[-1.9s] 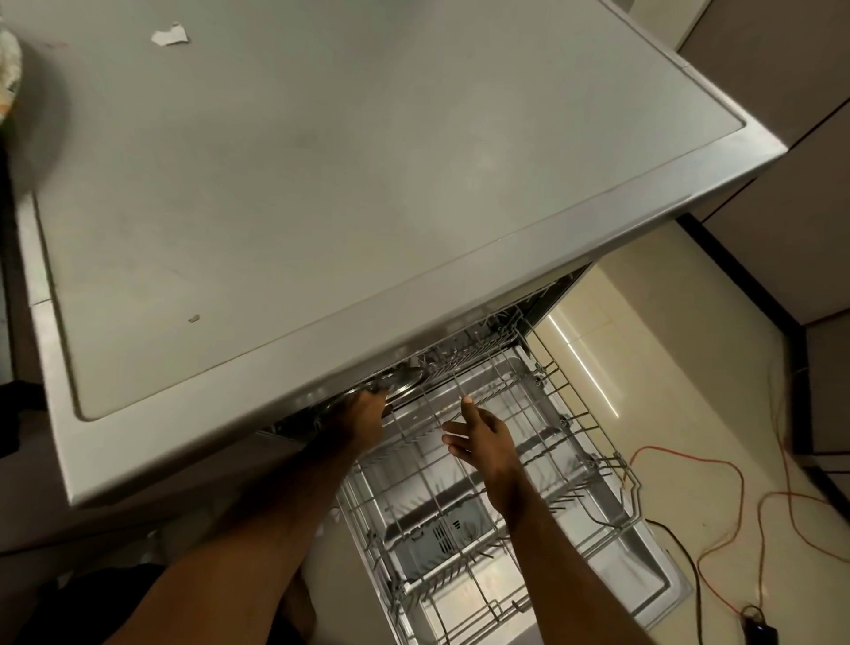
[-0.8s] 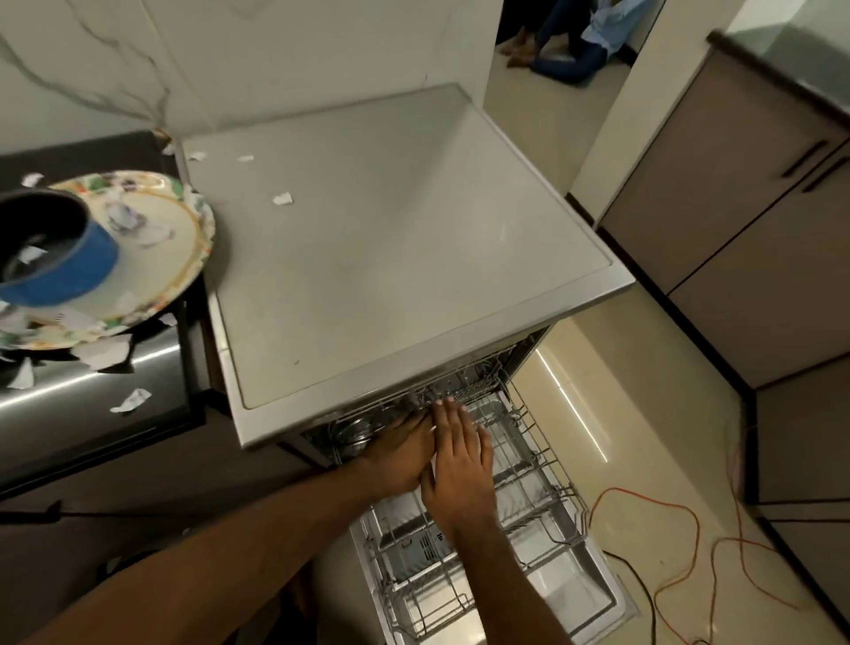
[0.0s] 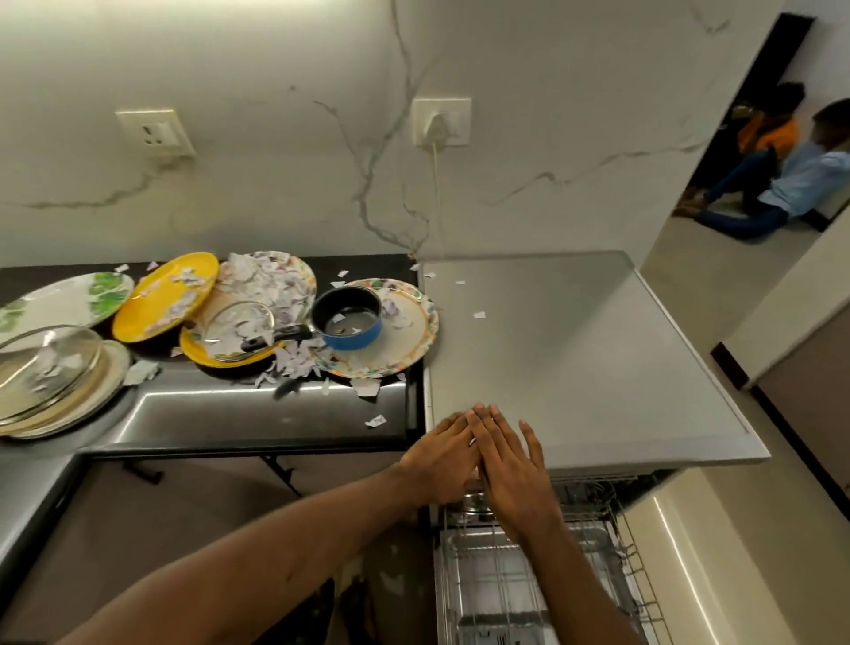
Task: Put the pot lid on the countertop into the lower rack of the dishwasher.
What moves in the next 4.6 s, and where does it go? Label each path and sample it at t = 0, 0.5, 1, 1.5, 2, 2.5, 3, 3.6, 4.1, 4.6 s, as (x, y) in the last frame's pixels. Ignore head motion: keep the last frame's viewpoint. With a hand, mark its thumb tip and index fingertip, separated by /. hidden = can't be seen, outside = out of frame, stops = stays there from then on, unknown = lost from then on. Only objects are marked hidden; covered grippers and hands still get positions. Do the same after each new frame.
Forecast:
small glass pot lid: (239, 328) (239, 328) (244, 326) (247, 335) (236, 310) (287, 259) (279, 255) (326, 281) (433, 345) (549, 477)
left hand: (478, 472)/(489, 426) (356, 408)/(370, 362) (224, 330)/(235, 317) (208, 339)/(204, 346) (198, 310)/(196, 314) (248, 254)/(245, 253) (247, 250)/(244, 242) (285, 275)/(288, 275) (405, 333)/(410, 329) (524, 467)/(509, 446)
right hand: (477, 464)/(476, 415) (360, 403)/(345, 359) (318, 398)/(316, 382) (317, 387)/(319, 382) (290, 313)/(292, 314) (255, 282)/(266, 254) (282, 311)/(275, 275) (349, 277)/(349, 291) (468, 344)/(460, 362) (585, 473)/(579, 488)

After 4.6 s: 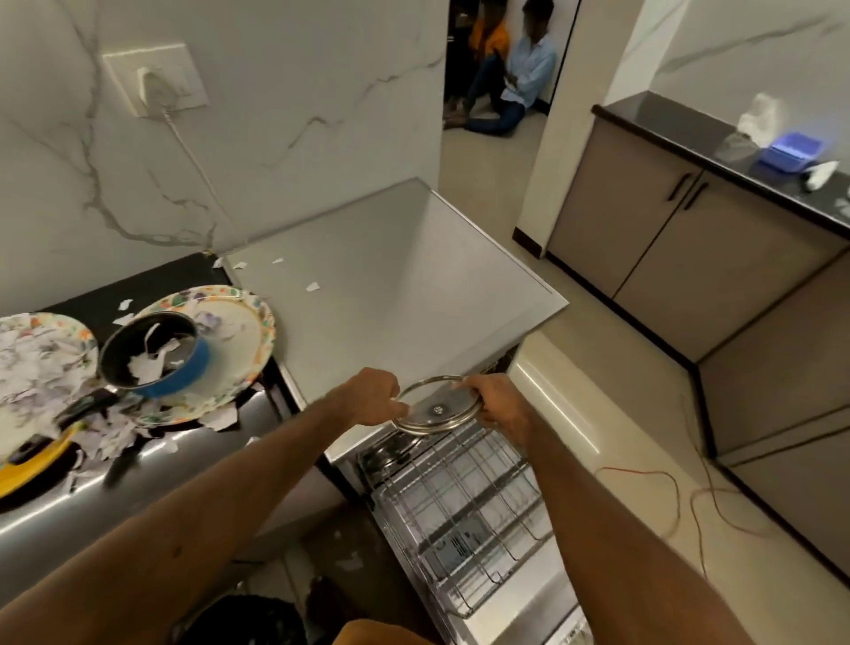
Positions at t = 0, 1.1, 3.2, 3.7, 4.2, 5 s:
small glass pot lid: (436, 404) (483, 429) hidden hidden hidden hidden
left hand: (412, 410)/(393, 398) (464, 441)/(466, 430) unknown
right hand: (460, 387)/(461, 401) (479, 437)/(480, 441) (446, 444)/(443, 390) (247, 481)/(209, 425) (22, 577)/outside (51, 578)/outside

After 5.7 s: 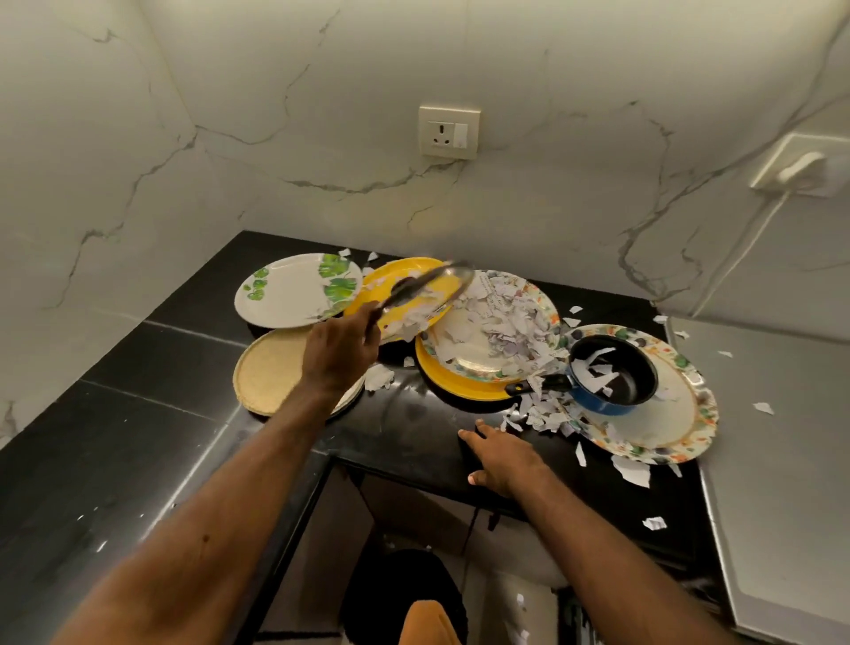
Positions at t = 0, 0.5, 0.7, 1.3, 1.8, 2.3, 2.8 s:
large glass pot lid: (414, 295) (555, 310) (666, 354) outside outside outside outside
left hand: (379, 322)/(380, 306) (498, 323)/(502, 320) (594, 362)/(600, 361) outside outside outside outside
right hand: (475, 477)/(464, 427) (584, 415)/(575, 415) (684, 414)/(655, 415) outside outside outside outside

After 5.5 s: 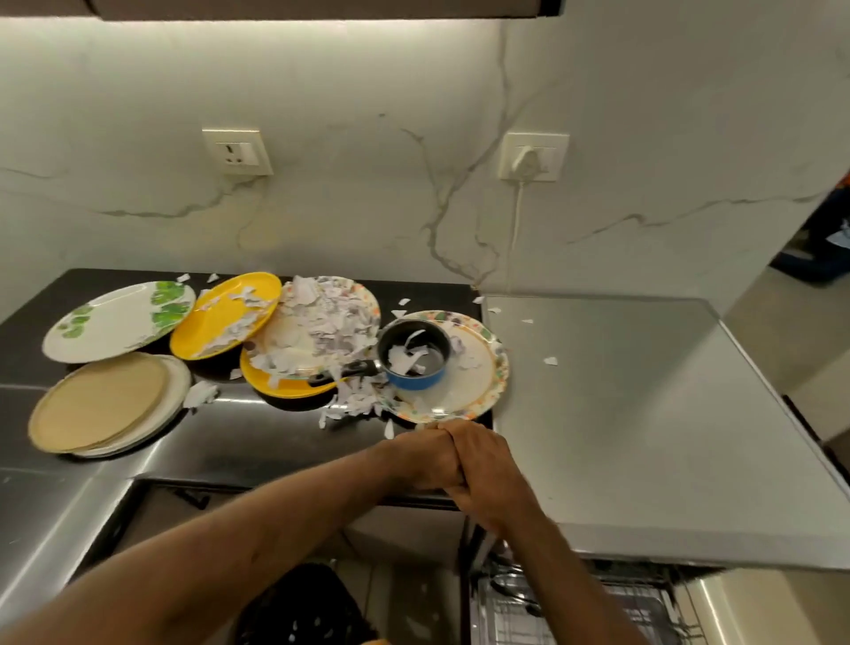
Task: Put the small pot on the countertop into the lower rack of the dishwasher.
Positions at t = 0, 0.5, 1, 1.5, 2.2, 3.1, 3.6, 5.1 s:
small blue pot with black handle: (413, 354) (417, 353) (417, 354) (426, 327) (421, 326) (415, 330) (453, 349) outside
right hand: (444, 481)/(444, 425) (394, 444)/(399, 410) (391, 431)/(397, 411) (406, 362)/(407, 357) (413, 362)/(405, 328) (416, 382)/(404, 360) (475, 343)/(482, 359) outside

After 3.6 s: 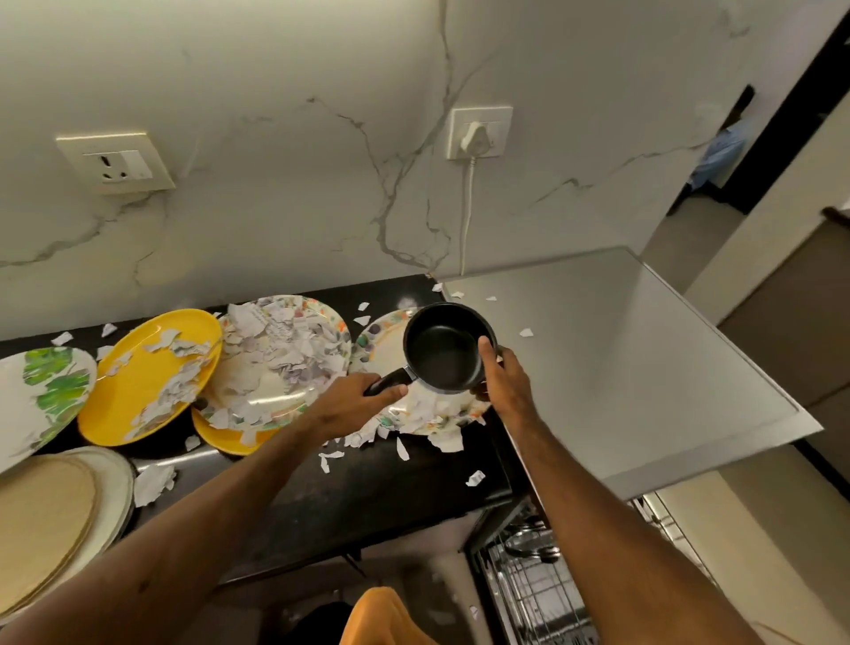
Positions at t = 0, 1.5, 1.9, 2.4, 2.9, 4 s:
small blue pot with black handle: (449, 347) (740, 561) (671, 573) (614, 584) (584, 590) (561, 587)
left hand: (403, 386)/(383, 404) (743, 539)/(726, 557) (646, 530)/(674, 566) (598, 567)/(583, 568) (578, 589)/(562, 580) (564, 605)/(551, 579)
right hand: (482, 338)/(484, 351) (743, 579)/(761, 555) (673, 568)/(692, 556) (603, 600)/(641, 569) (575, 610)/(607, 561) (551, 602)/(592, 573)

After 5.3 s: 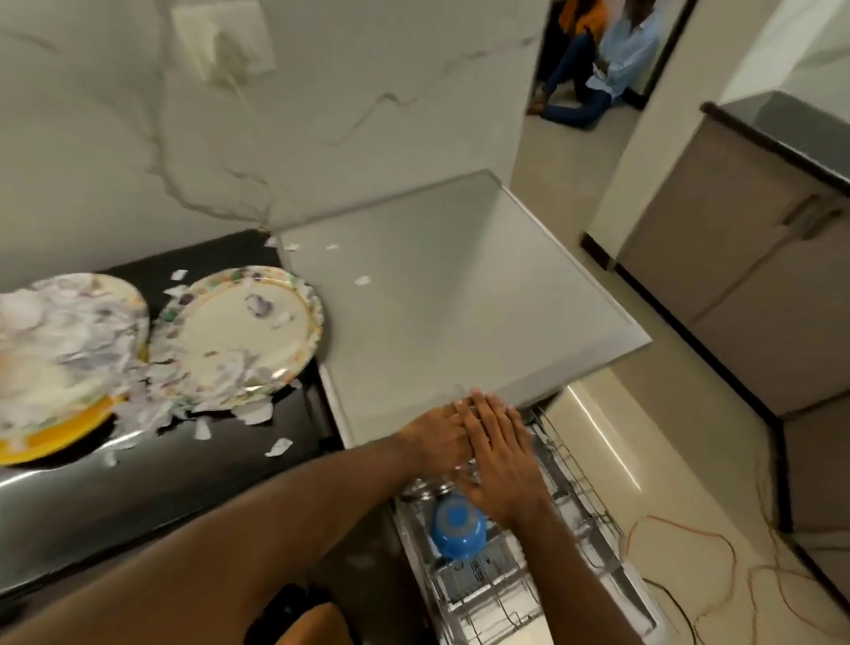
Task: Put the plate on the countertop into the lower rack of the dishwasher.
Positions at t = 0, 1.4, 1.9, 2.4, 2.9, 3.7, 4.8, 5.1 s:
plate with colorful patterned rim: (236, 336) (236, 336) (264, 332) (261, 327) (246, 323) (206, 354) (260, 327) (320, 326)
left hand: (453, 467)/(467, 440) (151, 421)/(151, 420) (148, 398)/(146, 398) (161, 387)/(189, 355) (165, 359)/(194, 324) (156, 335)/(174, 301) (91, 296)/(119, 316) (168, 300)/(187, 310)
right hand: (438, 465)/(460, 401) (225, 358)/(240, 343) (280, 359)/(289, 364) (270, 336)/(272, 342) (258, 337)/(258, 344) (219, 347)/(217, 355) (295, 349)/(284, 346) (368, 364)/(361, 361)

